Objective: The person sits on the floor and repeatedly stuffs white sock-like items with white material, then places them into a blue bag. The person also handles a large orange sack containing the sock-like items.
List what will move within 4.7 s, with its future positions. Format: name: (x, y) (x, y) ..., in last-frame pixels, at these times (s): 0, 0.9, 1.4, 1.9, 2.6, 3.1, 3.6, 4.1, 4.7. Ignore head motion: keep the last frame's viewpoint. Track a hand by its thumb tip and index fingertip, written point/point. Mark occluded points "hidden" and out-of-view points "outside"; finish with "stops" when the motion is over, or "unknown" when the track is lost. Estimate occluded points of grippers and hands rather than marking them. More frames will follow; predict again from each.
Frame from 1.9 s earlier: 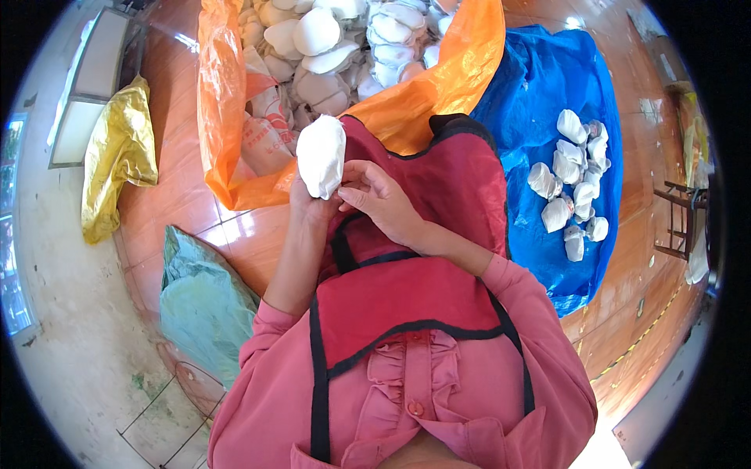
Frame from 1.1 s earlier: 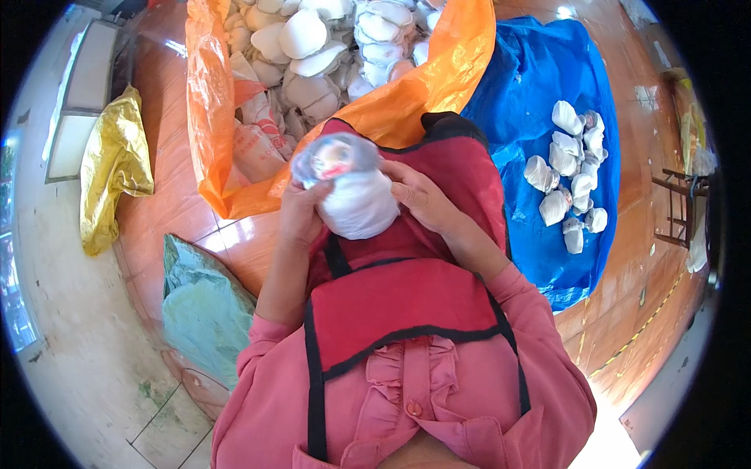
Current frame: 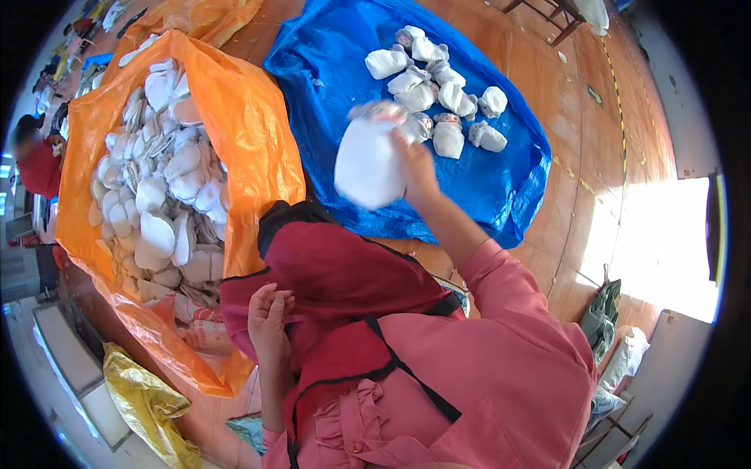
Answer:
white and grey plush doll skin with a face: (372, 157) (399, 100) stops
left hand: (279, 298)/(273, 285) outside outside outside outside outside outside outside outside
right hand: (392, 135)/(386, 142) (323, 220)/(313, 213) (287, 306)/(280, 305) (291, 311)/(286, 309) (287, 308)/(281, 309) (289, 300)/(285, 302) (283, 307)/(279, 306) (288, 309)/(281, 309) (290, 306)/(284, 306)

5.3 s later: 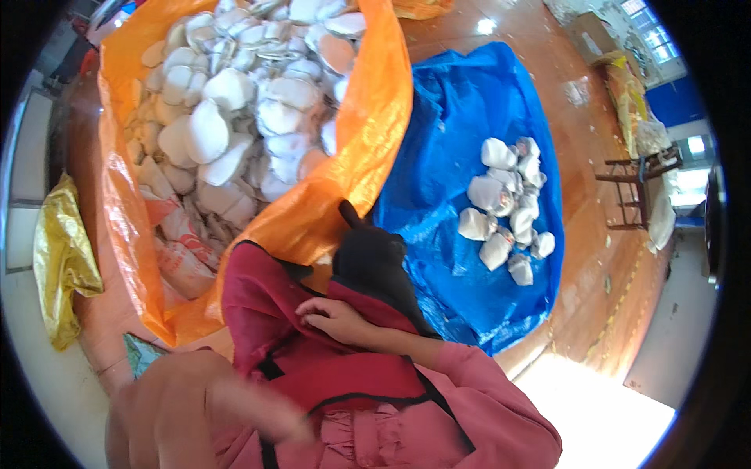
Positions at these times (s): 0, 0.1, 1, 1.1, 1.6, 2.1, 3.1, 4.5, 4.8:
white inside-out plush doll skin: (290, 95) (290, 95) (284, 101) (281, 100) (254, 143) (270, 305) (275, 295) (271, 295) (262, 297)
left hand: outside/(447, 398) (343, 328)/(361, 208) (289, 137)/(287, 115) (281, 134)/(281, 114) (244, 195)/(229, 176) (269, 342)/(271, 338) (263, 283)/(247, 272) (254, 315)/(242, 310) (287, 325)/(267, 310)
right hand: (306, 318)/(299, 314) (308, 318)/(300, 314) (308, 329)/(299, 325) (307, 329)/(298, 326) (312, 322)/(297, 314) (310, 283)/(295, 248) (304, 284)/(300, 253) (299, 265)/(292, 252) (283, 269)/(273, 260)

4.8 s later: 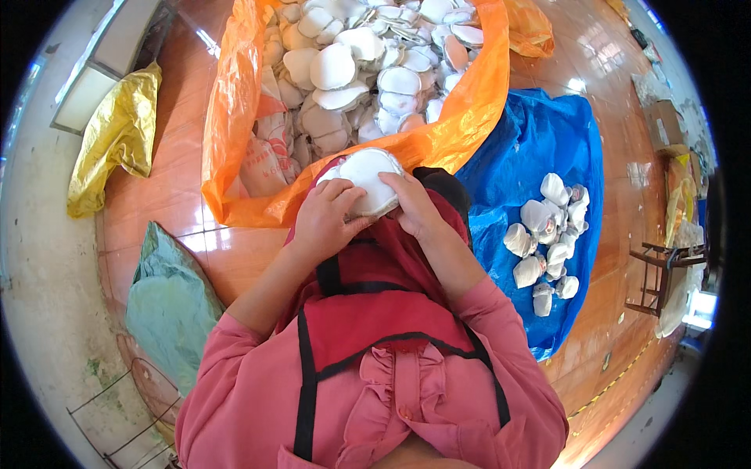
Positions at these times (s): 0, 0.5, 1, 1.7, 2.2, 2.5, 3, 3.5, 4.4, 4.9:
white inside-out plush doll skin: (361, 183) (357, 180) (350, 181) (343, 177) (348, 172) (326, 182) (313, 222) (330, 217) (353, 246) (353, 228)
left hand: (368, 218)/(361, 194) (362, 208)/(358, 186) (340, 177)/(338, 165) (329, 168)/(332, 163) (334, 178)/(330, 166) (323, 226)/(340, 214) (323, 252)/(322, 235) (337, 241)/(338, 220) (352, 276)/(358, 231) (359, 244)/(358, 205)
right hand: (383, 174)/(372, 168) (393, 161)/(373, 162) (364, 184)/(362, 172) (354, 201)/(354, 181) (355, 200)/(356, 189) (346, 208)/(339, 196) (325, 223)/(321, 216) (368, 240)/(364, 211) (371, 241)/(375, 224) (373, 222)/(376, 209)

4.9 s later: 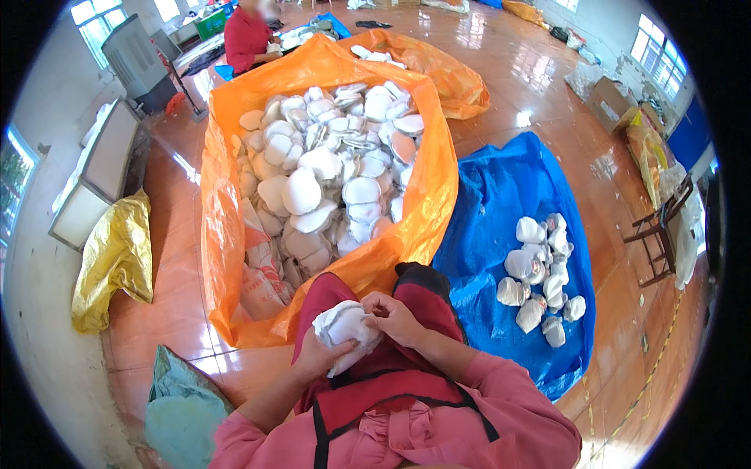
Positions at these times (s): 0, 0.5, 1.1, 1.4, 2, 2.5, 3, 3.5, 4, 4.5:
white inside-out plush doll skin: (347, 332) (348, 326) (368, 352) (378, 361) (373, 360) (376, 362) (373, 365) (373, 373) (379, 372) (380, 371)
left hand: (356, 344)/(348, 312) (349, 331)/(341, 303) (348, 367)/(368, 331) (359, 383)/(386, 344) (362, 375)/(376, 355) (369, 379)/(370, 348) (366, 374)/(369, 341) (365, 390)/(380, 365) (369, 377)/(374, 365) (368, 372)/(374, 364)
right hand: (363, 323)/(364, 312) (379, 317)/(373, 304) (378, 341)/(370, 319) (398, 369)/(351, 337) (376, 377)/(349, 348) (376, 375)/(363, 357) (383, 386)/(363, 359) (374, 376)/(373, 370) (394, 380)/(375, 365) (381, 374)/(381, 361)

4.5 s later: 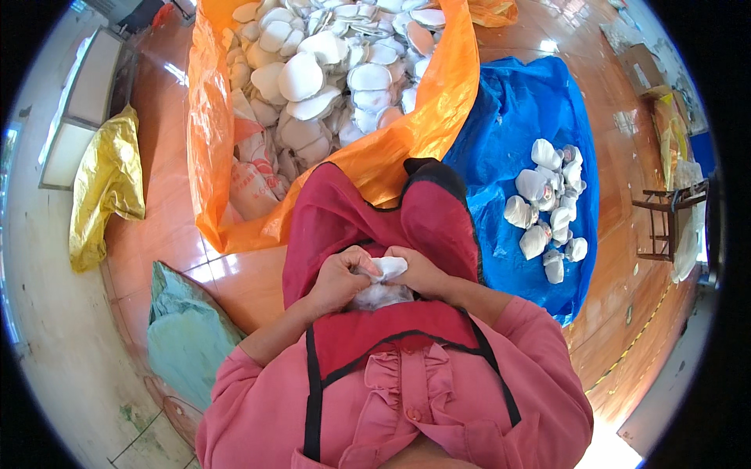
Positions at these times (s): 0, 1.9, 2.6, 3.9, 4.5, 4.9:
white inside-out plush doll skin: (380, 281) (377, 294) (374, 295) (373, 278) stops
left hand: (368, 282)/(375, 273) (346, 310)/(362, 294) (346, 304)/(365, 283) (358, 301)/(378, 273) (355, 294)/(373, 275) (360, 293)/(369, 264)
right hand: (381, 284)/(381, 270) (406, 302)/(382, 286) (388, 306)/(379, 283) (372, 271)/(375, 265) (395, 279)/(378, 262) (379, 276)/(375, 262)

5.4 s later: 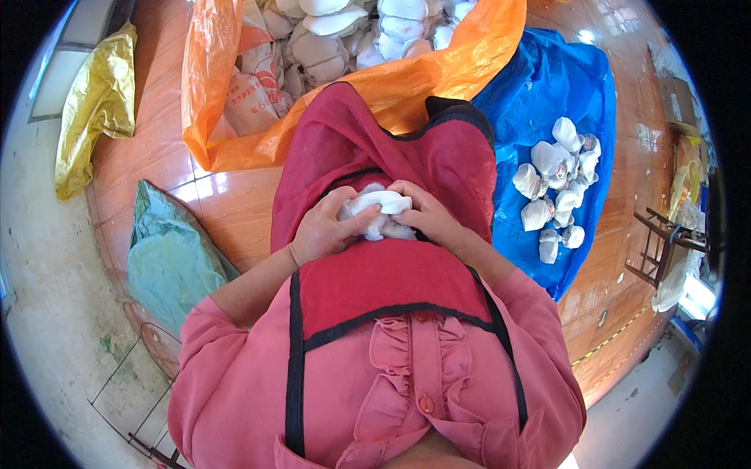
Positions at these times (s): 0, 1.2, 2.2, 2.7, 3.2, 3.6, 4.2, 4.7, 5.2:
white inside-out plush doll skin: (377, 212) (365, 226) (382, 220) (379, 210) (374, 217) (377, 209) (380, 205) (334, 175) (343, 178)
left hand: (358, 230)/(382, 212) (351, 233)/(352, 210) (359, 220)/(361, 204) (362, 206)/(361, 191) (361, 230)/(362, 203) (363, 215)/(363, 191) (361, 216)/(366, 203) (339, 218)/(352, 212) (355, 225)/(369, 224)
right hand: (393, 214)/(386, 203) (383, 230)/(384, 212) (388, 220)/(385, 202) (382, 206)/(385, 192) (383, 214)/(389, 203) (385, 199)/(391, 193) (396, 201)/(397, 194) (375, 177)/(368, 190) (383, 185)/(372, 200)

